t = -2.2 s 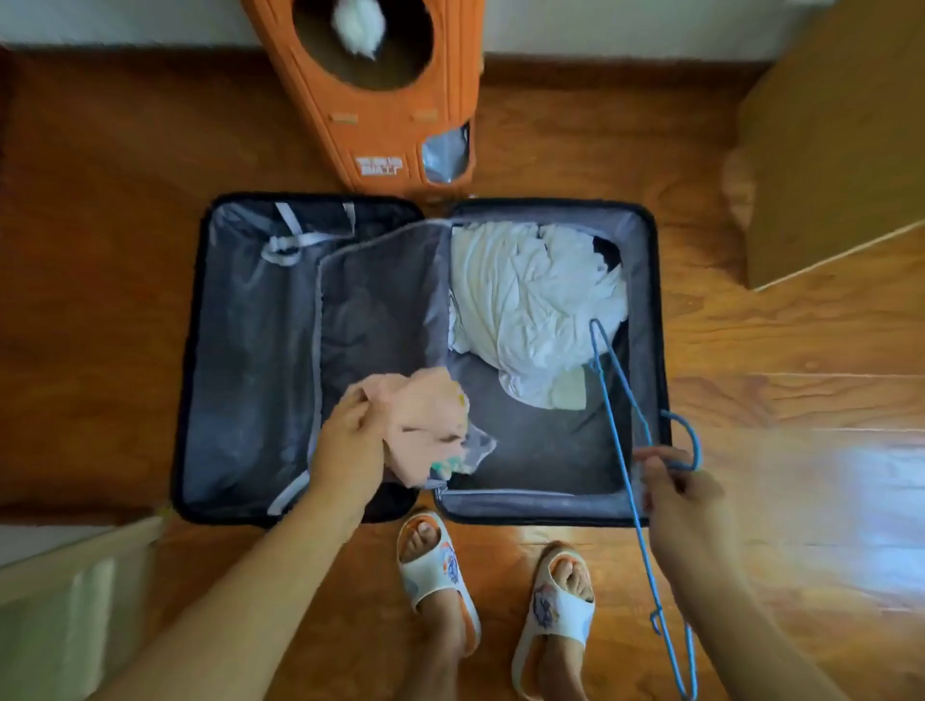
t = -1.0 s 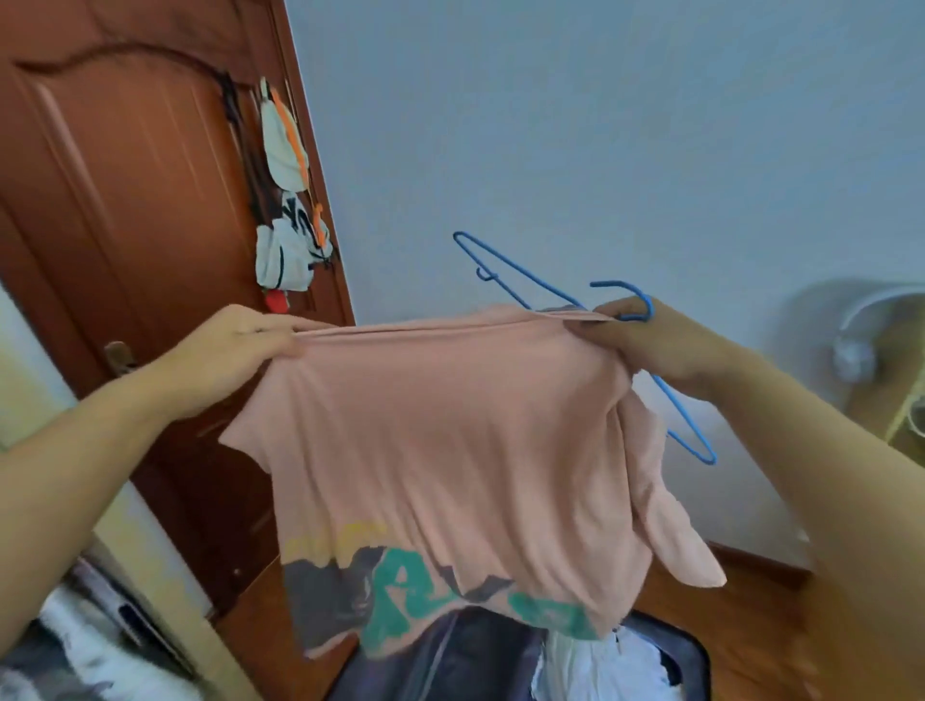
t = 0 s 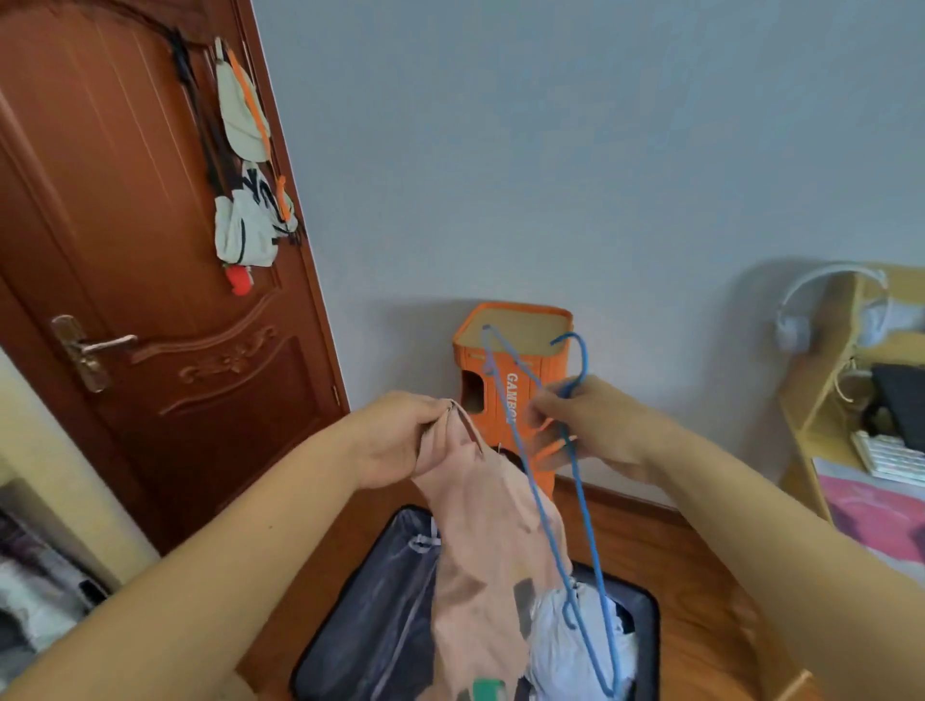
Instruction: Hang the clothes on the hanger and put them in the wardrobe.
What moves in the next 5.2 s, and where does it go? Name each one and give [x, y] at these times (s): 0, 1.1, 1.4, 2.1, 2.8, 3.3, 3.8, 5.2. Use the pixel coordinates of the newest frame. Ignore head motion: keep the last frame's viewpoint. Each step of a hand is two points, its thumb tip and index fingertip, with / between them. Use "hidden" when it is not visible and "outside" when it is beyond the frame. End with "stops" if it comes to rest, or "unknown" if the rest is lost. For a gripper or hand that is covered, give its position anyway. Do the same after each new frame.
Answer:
pink printed T-shirt: [488, 556] [475, 518] [442, 519] [493, 484] [423, 478] [411, 494] [434, 477] outside
blue hanger: [561, 470] [660, 464] [671, 459] [643, 388] [527, 306] [394, 337] [467, 272] hidden
left hand: [451, 411]/[472, 425] [429, 383]/[452, 345] [421, 392]/[435, 372] [546, 318]/[524, 319] [466, 265]/[479, 269] [325, 317]/[335, 305] [257, 312]/[231, 339] unknown
right hand: [533, 399]/[530, 425] [612, 386]/[599, 370] [668, 397]/[653, 422] [611, 312]/[614, 335] [514, 479]/[493, 449] [573, 364]/[546, 338] [553, 281]/[553, 304] outside

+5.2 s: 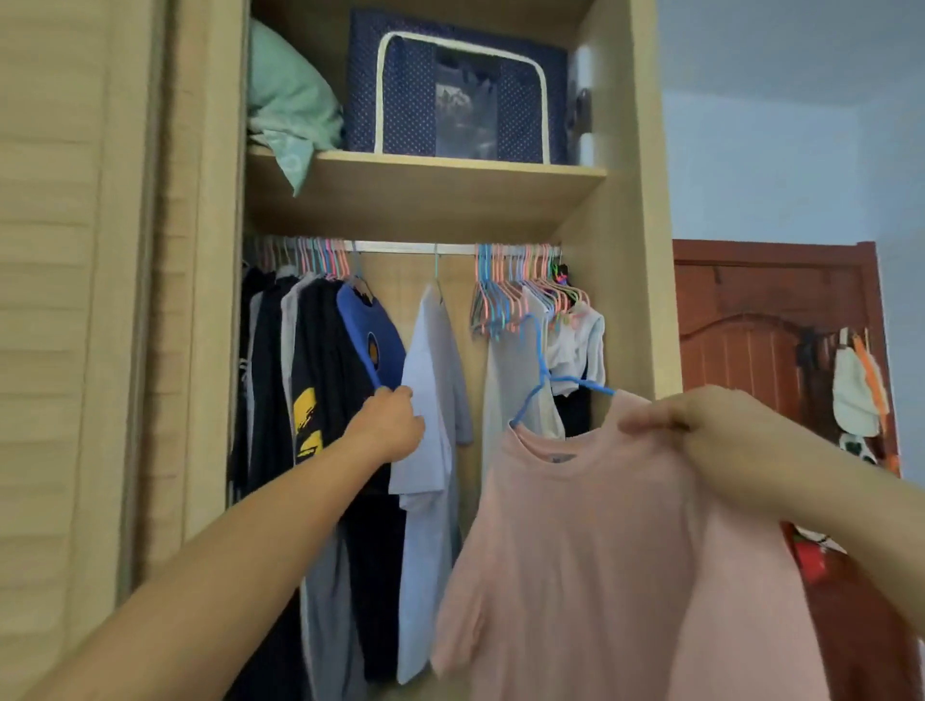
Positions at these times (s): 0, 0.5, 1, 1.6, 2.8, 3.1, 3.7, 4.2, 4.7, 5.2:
pink printed T-shirt: [622, 571] [455, 483] [517, 553] [437, 455] [404, 387] [349, 391] [307, 329] [307, 329] [307, 329] hidden
blue hanger: [546, 387] [368, 367] [407, 455] [402, 310] [386, 281] [340, 262] [346, 268] [346, 268] [346, 268] hidden
pink hanger: [499, 304] [499, 304] [499, 304] [499, 304] [499, 304] [499, 304] [492, 299] [462, 286] [475, 361] outside
pale blue T-shirt on a hanger: [431, 455] [431, 455] [431, 455] [431, 455] [445, 377] [383, 389] [356, 387] [356, 387] [356, 387] hidden
royal blue T-shirt on a hanger: [371, 347] [360, 362] [363, 426] [359, 413] [328, 299] [328, 299] [328, 299] [328, 299] [328, 299] hidden
left hand: [417, 417]/[405, 398] [375, 438]/[373, 422] [335, 477]/[340, 457] [337, 449]/[344, 435] [241, 334]/[237, 288] [238, 335]/[231, 285] [241, 343]/[236, 334] [241, 343]/[236, 337] [353, 367]/[359, 343] outside
right hand: [685, 426]/[607, 420] [451, 346]/[418, 372] [502, 436]/[477, 463] [451, 319]/[449, 313] [431, 300]/[439, 308] [335, 297]/[336, 303] [488, 296]/[494, 290] [479, 291]/[477, 285] [529, 376]/[531, 396] unknown

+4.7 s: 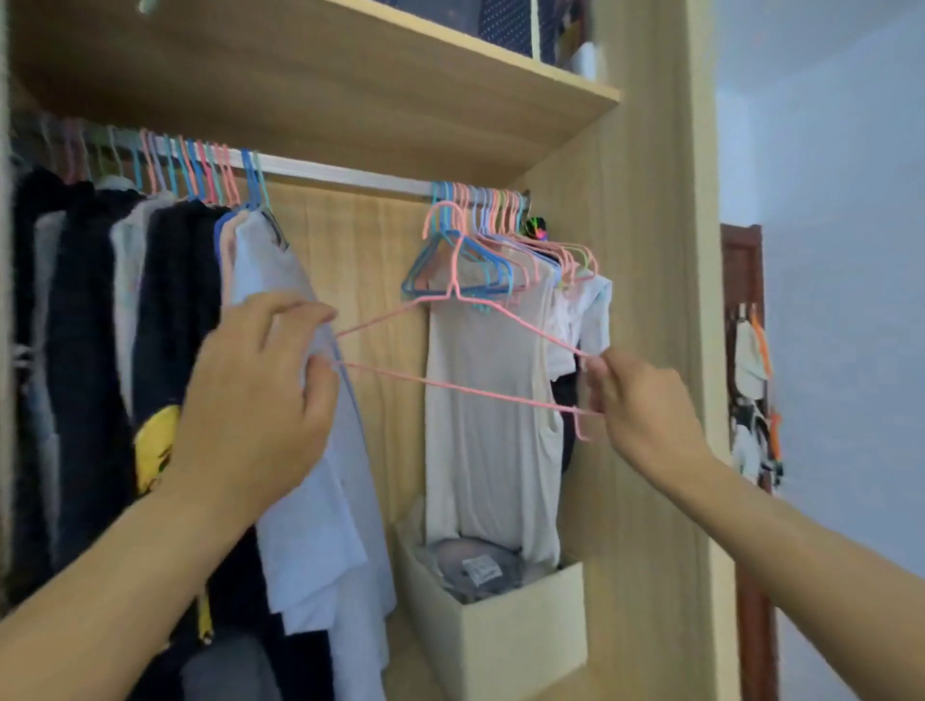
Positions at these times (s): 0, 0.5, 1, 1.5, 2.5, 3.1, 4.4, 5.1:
pink hanger: [460, 340] outside hidden hidden hidden hidden hidden hidden
left hand: [311, 359]/[315, 310] outside unknown

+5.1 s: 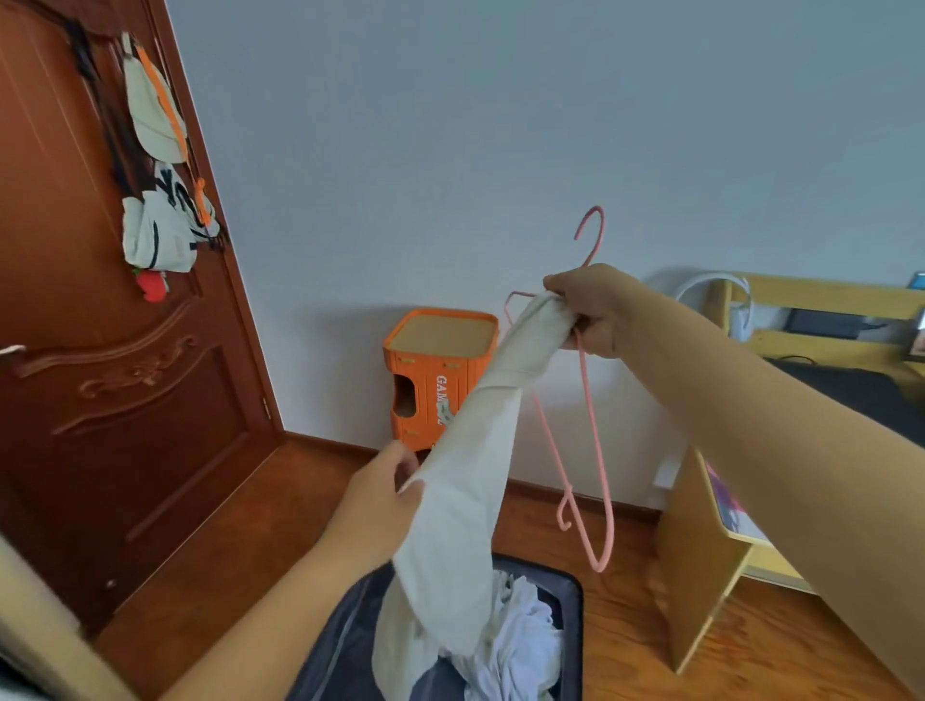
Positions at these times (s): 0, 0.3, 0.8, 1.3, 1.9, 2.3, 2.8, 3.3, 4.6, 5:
pink hanger: [571, 397] [652, 472] [568, 432] [605, 417] [655, 524] [578, 499] [549, 463] [546, 449] [362, 356] [394, 314]
white T-shirt with small chest logo: [462, 506] [414, 508] [419, 526] [464, 534] [456, 547] [400, 547] [430, 568] [444, 532] [421, 537] [369, 495]
left hand: [421, 473]/[423, 482] [303, 404]/[320, 405] [431, 367]/[443, 378] [313, 453]/[337, 447] [426, 398]/[421, 414] [438, 396]/[419, 419] [403, 373]/[385, 399] [522, 375]/[518, 369] [314, 338]/[300, 355] [54, 386]/[82, 385]
right hand: [544, 291]/[541, 300] [582, 391]/[584, 391] [504, 386]/[497, 368] [549, 349]/[545, 361] [595, 442]/[587, 414] [561, 458]/[555, 477] [533, 406]/[536, 435] [527, 394]/[528, 417] [472, 393]/[493, 405] [451, 317]/[443, 343]

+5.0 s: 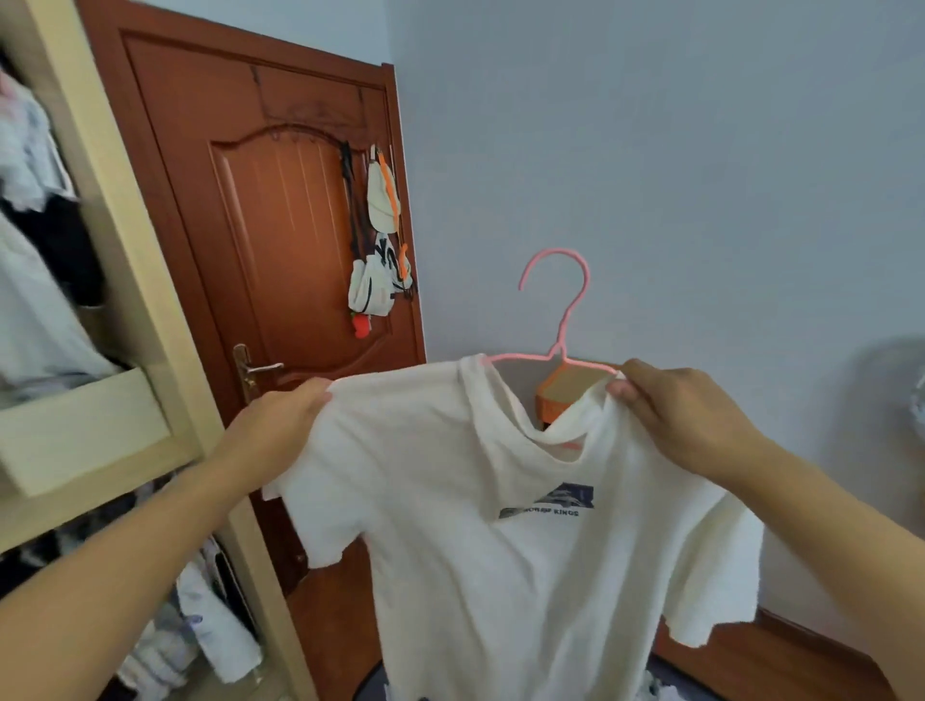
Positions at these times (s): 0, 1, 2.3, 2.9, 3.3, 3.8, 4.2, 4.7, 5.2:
pink hanger: [556, 369] [174, 265] outside outside outside outside hidden hidden hidden
white T-shirt with small chest logo: [520, 528] [220, 443] outside outside outside outside hidden hidden hidden
turquoise hanger: hidden hidden outside outside outside outside [257, 506] outside outside
left hand: [323, 397]/[335, 398] [114, 245]/[114, 280] outside outside outside outside [118, 488]/[115, 527] outside outside
right hand: [613, 379]/[604, 401] [210, 327]/[169, 312] outside outside outside outside [350, 530]/[339, 556] outside outside

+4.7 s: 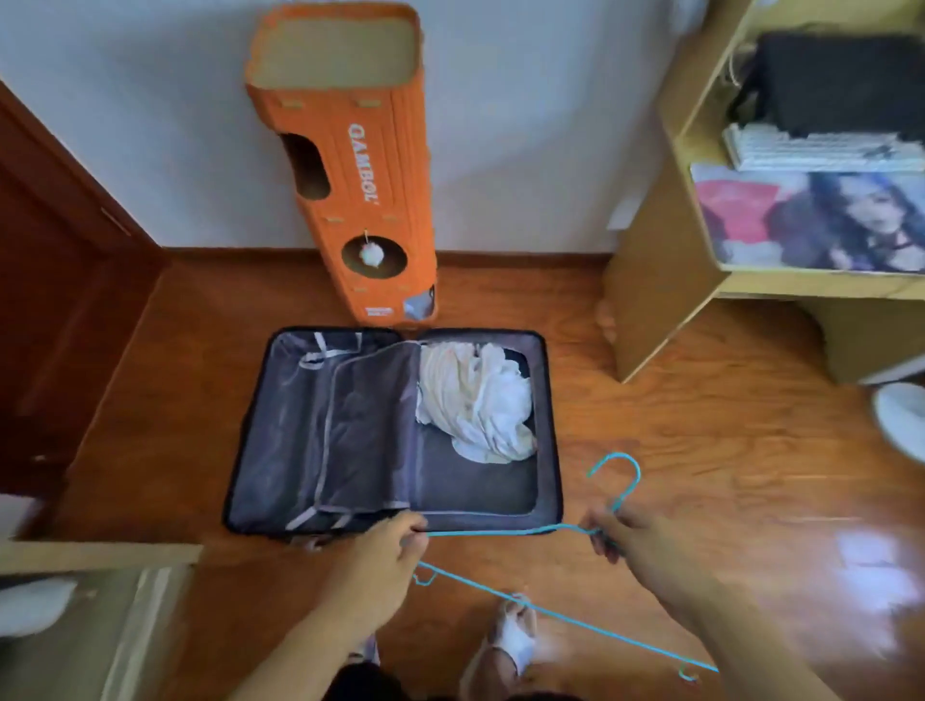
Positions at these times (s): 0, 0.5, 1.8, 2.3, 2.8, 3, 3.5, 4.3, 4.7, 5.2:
turquoise hanger: [578, 571] [572, 486] [559, 253] outside outside outside [656, 106] [488, 16] [626, 82] [441, 214]
white T-shirt with cartoon print: [470, 397] [473, 391] [366, 165] [338, 250] [500, 177] [594, 140] [317, 310] [335, 342] [334, 394] [306, 389]
left hand: [422, 533]/[426, 539] [495, 424]/[497, 410] outside [224, 354]/[190, 150] [387, 224]/[403, 252] [232, 84]/[275, 87] outside outside/[71, 146] [44, 131]/[92, 28] [214, 155]/[257, 122]
right hand: [595, 508]/[589, 538] [584, 457]/[575, 458] [459, 288]/[469, 261] unknown

